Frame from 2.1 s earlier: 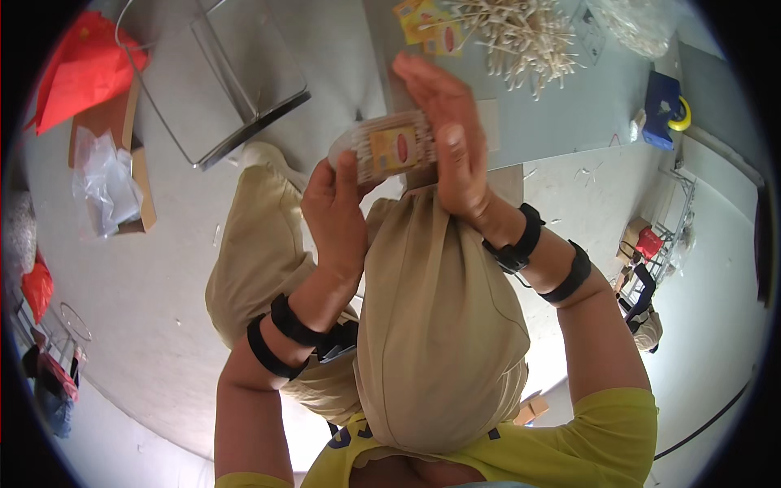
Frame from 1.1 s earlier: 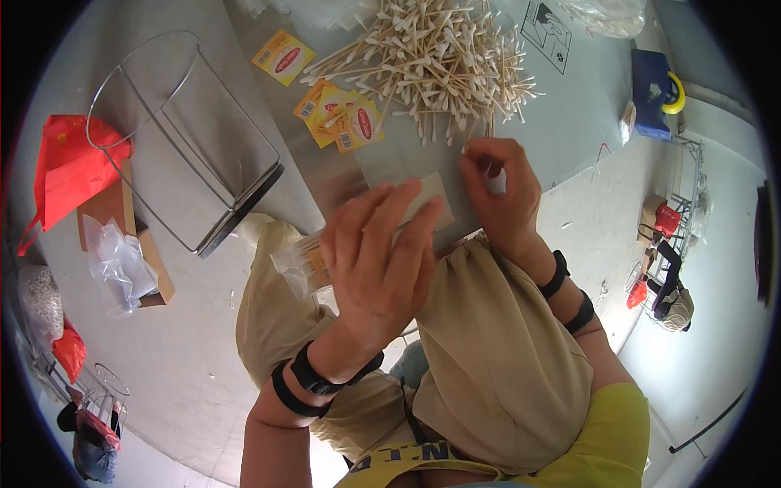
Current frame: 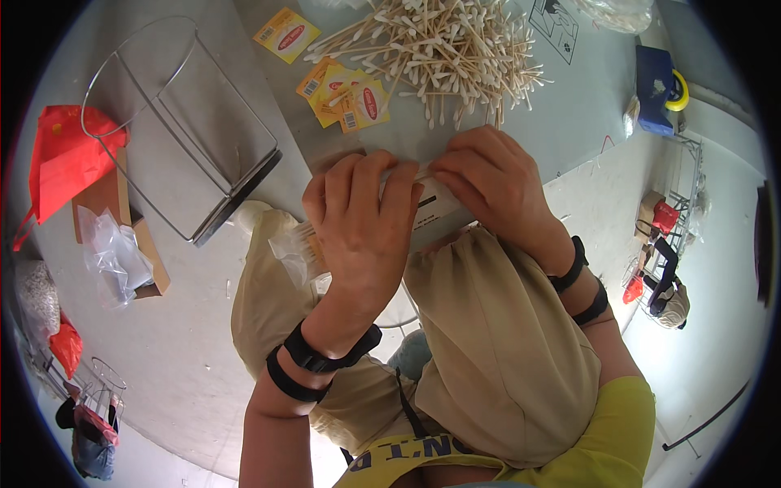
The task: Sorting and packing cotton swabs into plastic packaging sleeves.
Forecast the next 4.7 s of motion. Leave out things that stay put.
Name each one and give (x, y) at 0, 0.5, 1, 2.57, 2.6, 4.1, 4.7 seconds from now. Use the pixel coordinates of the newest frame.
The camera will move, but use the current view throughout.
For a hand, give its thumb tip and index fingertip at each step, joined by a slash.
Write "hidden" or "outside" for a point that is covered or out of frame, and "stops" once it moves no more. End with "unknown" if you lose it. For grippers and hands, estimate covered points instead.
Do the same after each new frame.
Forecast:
left hand: (410, 189)/(409, 173) (414, 191)/(416, 186) (417, 193)/(416, 166) (365, 181)/(364, 166) (366, 181)/(366, 166) (392, 170)/(395, 157) (389, 167)/(392, 152)
right hand: (448, 171)/(449, 159) (510, 73)/(521, 63) (468, 166)/(466, 157) (449, 168)/(447, 156) (450, 168)/(447, 156) (460, 167)/(451, 153) (455, 161)/(451, 153)

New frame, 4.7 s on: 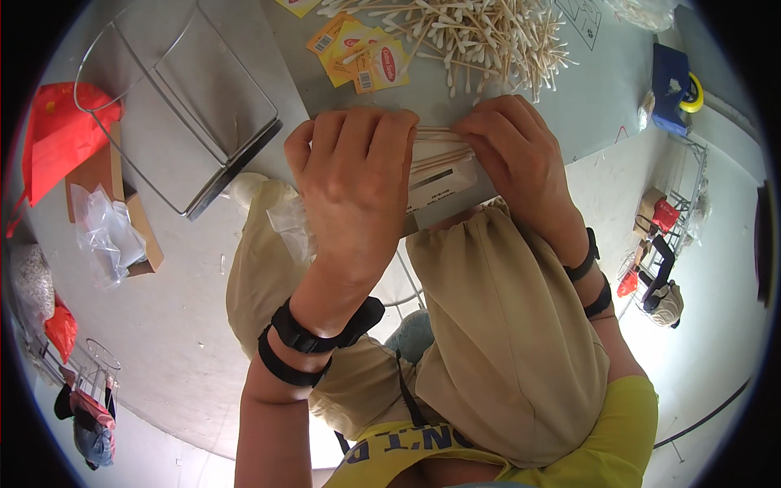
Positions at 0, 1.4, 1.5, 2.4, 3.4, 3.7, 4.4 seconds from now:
bunch of wooden cotton swabs: (437, 149) (436, 178) (438, 178) hidden (443, 172) stops
left hand: (401, 138)/(406, 122) (418, 200)/(419, 172) (416, 201)/(418, 171) unknown
right hand: (470, 137)/(468, 128) (455, 187)/(457, 162) (455, 191)/(460, 164) (552, 76)/(555, 61) (519, 127)/(532, 117) (473, 155)/(472, 143) (476, 146)/(468, 133)

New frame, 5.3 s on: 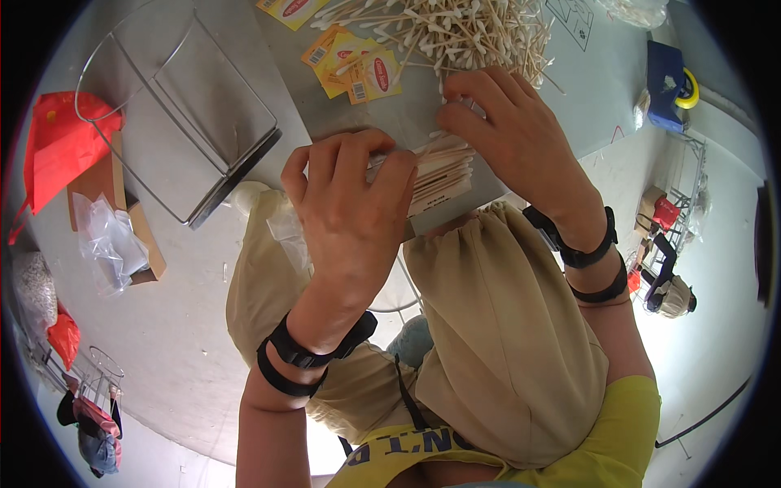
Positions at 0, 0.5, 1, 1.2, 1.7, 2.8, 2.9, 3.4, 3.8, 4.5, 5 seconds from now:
left hand: (397, 178)/(404, 167) (407, 174)/(402, 156) (416, 167)/(419, 157) (415, 167)/(418, 157) (408, 167)/(416, 151) (401, 166)/(402, 148) (400, 165)/(401, 147) (399, 167)/(401, 150) (398, 166)/(399, 148) (397, 170)/(399, 150) (380, 164)/(389, 128)
right hand: (467, 134)/(455, 120) (466, 149)/(459, 137) (485, 127)/(486, 119) (476, 128)/(477, 123) (549, 116)/(553, 109) (521, 136)/(530, 127) (503, 141)/(510, 132) (543, 95)/(543, 79) (562, 104)/(563, 95) (544, 108)/(546, 102) (481, 146)/(472, 127)

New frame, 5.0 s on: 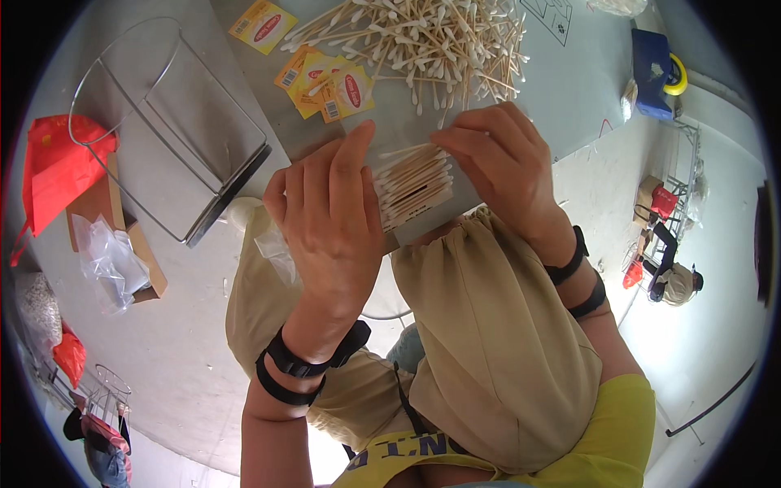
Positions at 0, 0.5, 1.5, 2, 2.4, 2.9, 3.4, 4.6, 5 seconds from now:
clear plastic swab sleeve with yellow label: (278, 251) (278, 251) (278, 251) (278, 251) (278, 251) (278, 251) (278, 251) (316, 232) (322, 235)
bunch of wooden cotton swabs: (412, 182) (419, 176) (420, 178) (422, 178) (420, 178) (421, 175) (423, 173) (433, 165) (409, 176)
left hand: (364, 176)/(370, 140) (387, 181)/(387, 163) (388, 182)/(387, 169) (387, 180)/(386, 171) (385, 178)/(386, 167) (401, 182)/(392, 134) (411, 197)/(402, 141) (448, 214)/(414, 142) (337, 212)/(241, 160)
right hand: (465, 151)/(453, 133) (445, 164)/(444, 145) (442, 151)/(445, 141) (450, 148)/(449, 141) (448, 145)/(449, 138) (457, 153)/(449, 135) unknown

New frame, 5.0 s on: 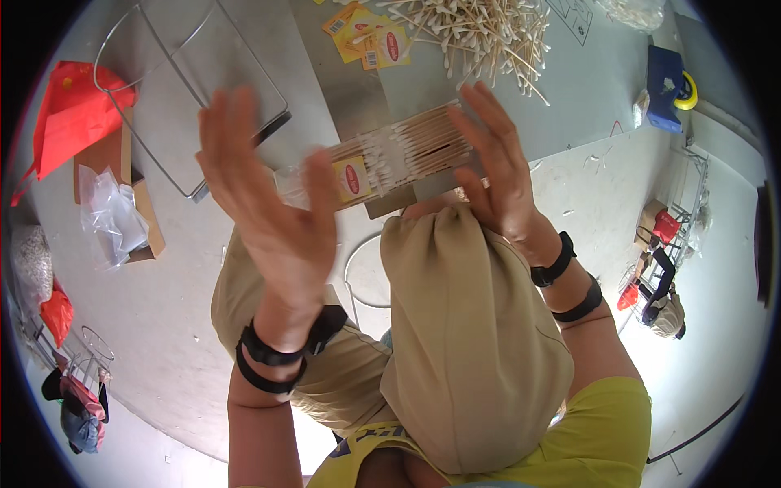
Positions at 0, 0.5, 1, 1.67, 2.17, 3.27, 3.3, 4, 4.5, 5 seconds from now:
clear plastic swab sleeve with yellow label: (342, 178) (362, 163) (369, 157) (374, 157) (356, 161) (331, 189) stops
bunch of wooden cotton swabs: (430, 142) (417, 139) (393, 154) (400, 148) hidden hidden hidden hidden hidden hidden
small bunch of wooden cotton swabs: hidden hidden hidden hidden hidden (512, 114) (504, 122) (429, 103) (429, 103) (420, 109)
left hand: (358, 162)/(277, 91) (310, 137)/(327, 163) (308, 133)/(328, 171) (306, 136)/(332, 170) (298, 141)/(326, 170) (479, 252)/(499, 227) (477, 246)/(497, 221) (444, 189)/(455, 177) (384, 144)/(371, 122) (382, 140)/(373, 125)
right hand: (453, 167)/(459, 105) (411, 180)/(435, 89) (379, 189)/(407, 93) (454, 136)/(425, 50) (369, 146)/(346, 69) (520, 133)/(526, 124) (515, 134)/(521, 124) (556, 120)/(578, 106) (540, 134)/(541, 117) (514, 137)/(517, 118)

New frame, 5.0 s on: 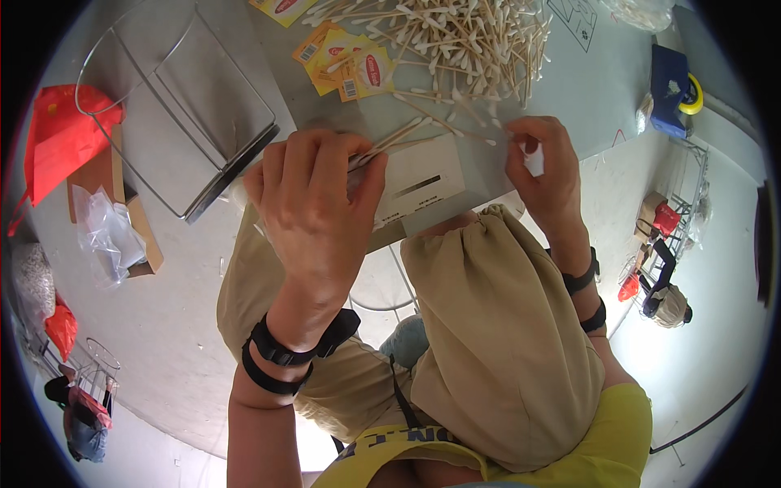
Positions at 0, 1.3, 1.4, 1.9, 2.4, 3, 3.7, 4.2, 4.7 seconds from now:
small bunch of wooden cotton swabs: (409, 129) (411, 161) (414, 161) (426, 162) (435, 166) (427, 161) stops
left hand: (370, 164)/(359, 151) (370, 172)/(373, 161) (372, 172)/(377, 162) (400, 184)/(402, 164) (410, 198)/(410, 175) (400, 195)/(401, 176) (381, 172)/(383, 153) (383, 178)/(383, 164) unknown
right hand: (508, 149)/(511, 131) (449, 180)/(455, 170) (449, 180)/(455, 170) (452, 176)/(456, 166) (472, 150)/(470, 137) (466, 142)/(471, 132) (459, 175)/(457, 166) (451, 184)/(455, 176) (452, 180)/(453, 172)

